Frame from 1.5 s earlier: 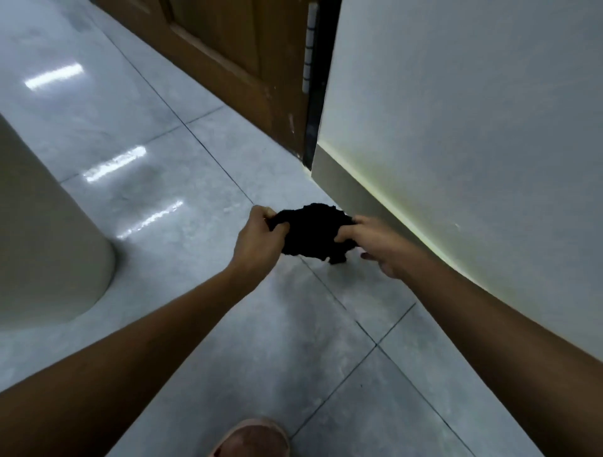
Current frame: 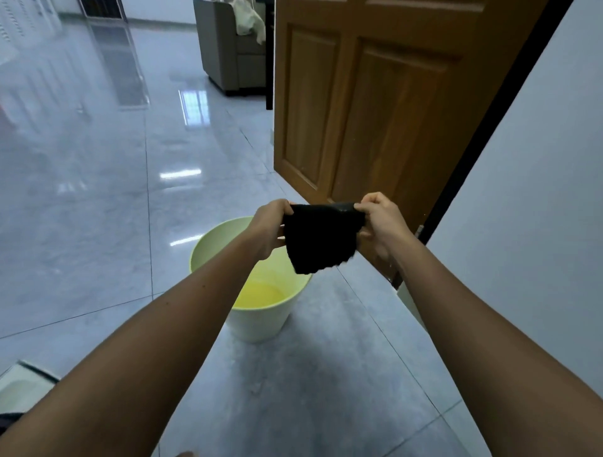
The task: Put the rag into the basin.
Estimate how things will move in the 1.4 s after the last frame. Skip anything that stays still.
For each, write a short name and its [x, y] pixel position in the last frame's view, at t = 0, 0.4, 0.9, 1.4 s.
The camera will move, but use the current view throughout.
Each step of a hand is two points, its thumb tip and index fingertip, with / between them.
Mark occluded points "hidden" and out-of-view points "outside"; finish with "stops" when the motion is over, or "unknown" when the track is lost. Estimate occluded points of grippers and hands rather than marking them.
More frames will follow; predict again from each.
black rag: [322, 236] [323, 215] [313, 269] [311, 271]
left hand: [288, 218]/[302, 214] [293, 206]/[304, 199] [281, 250]/[288, 245] [295, 232]/[290, 226]
right hand: [355, 207]/[358, 207] [358, 202]/[360, 199] [341, 253]/[337, 250] [337, 236]/[336, 232]

